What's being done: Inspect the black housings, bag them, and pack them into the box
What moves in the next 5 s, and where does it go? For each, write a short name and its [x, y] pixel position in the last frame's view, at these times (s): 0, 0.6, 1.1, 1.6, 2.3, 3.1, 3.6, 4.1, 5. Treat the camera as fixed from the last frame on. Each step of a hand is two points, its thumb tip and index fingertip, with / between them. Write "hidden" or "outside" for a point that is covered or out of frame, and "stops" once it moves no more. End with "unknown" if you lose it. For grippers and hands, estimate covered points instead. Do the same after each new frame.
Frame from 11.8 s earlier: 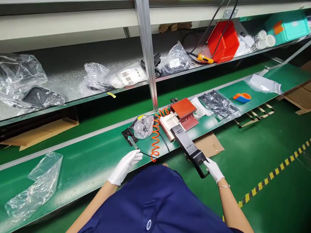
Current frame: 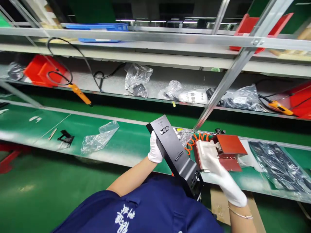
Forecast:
long black plastic housing: [175, 154] [170, 133] [163, 134] [163, 137] [158, 142] [157, 141] [157, 142] [159, 143] [162, 144]
left hand: [154, 132]/[171, 129] [158, 123]/[174, 125] unknown
right hand: [204, 170]/[201, 155] [161, 130]/[172, 125] [170, 147]/[174, 150] [176, 158]/[177, 153] [146, 133]/[161, 126] [156, 128]/[162, 122] [154, 125]/[162, 118] [169, 126]/[169, 120] [162, 127]/[167, 118]

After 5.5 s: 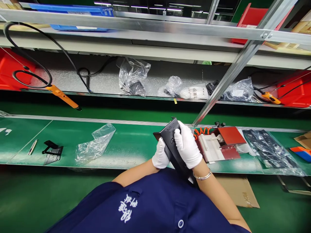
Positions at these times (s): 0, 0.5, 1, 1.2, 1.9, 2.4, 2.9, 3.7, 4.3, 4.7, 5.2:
long black plastic housing: [176, 150] [150, 146] [151, 159] [160, 176] [181, 204] [168, 180] [187, 150] [161, 118] [153, 126] [129, 112] [119, 107]
left hand: [159, 137]/[172, 131] [118, 121]/[146, 116] [114, 140]/[145, 128] [126, 160]/[149, 141] [150, 200]/[163, 162] [119, 159]/[135, 135] [151, 166]/[144, 161] [154, 160]/[148, 130] [141, 147]/[146, 143] [137, 144]/[131, 140] [131, 141]/[124, 139]

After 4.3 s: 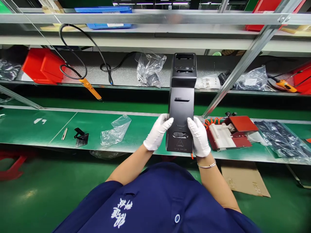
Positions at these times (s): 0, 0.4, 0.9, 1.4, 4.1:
long black plastic housing: [182, 101] [164, 90] [157, 85] [136, 71] [155, 114]
left hand: [173, 117]/[174, 117] [172, 112]/[164, 113] [167, 111]/[159, 111] [160, 116]/[149, 116] [145, 111]/[158, 111]
right hand: [186, 117]/[184, 118] [174, 124]/[175, 114] [182, 122]/[181, 113] [165, 131]/[174, 126] [169, 149]/[165, 150]

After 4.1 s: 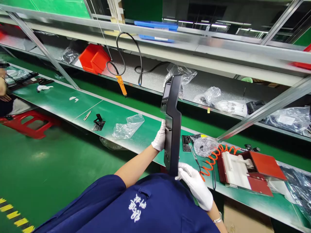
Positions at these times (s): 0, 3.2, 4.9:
long black plastic housing: [173, 126] hidden [220, 172]
empty clear plastic bag: [128, 127] [122, 118] [160, 131]
left hand: [163, 119]/[175, 123] [121, 118]/[119, 115] [154, 137]/[151, 139]

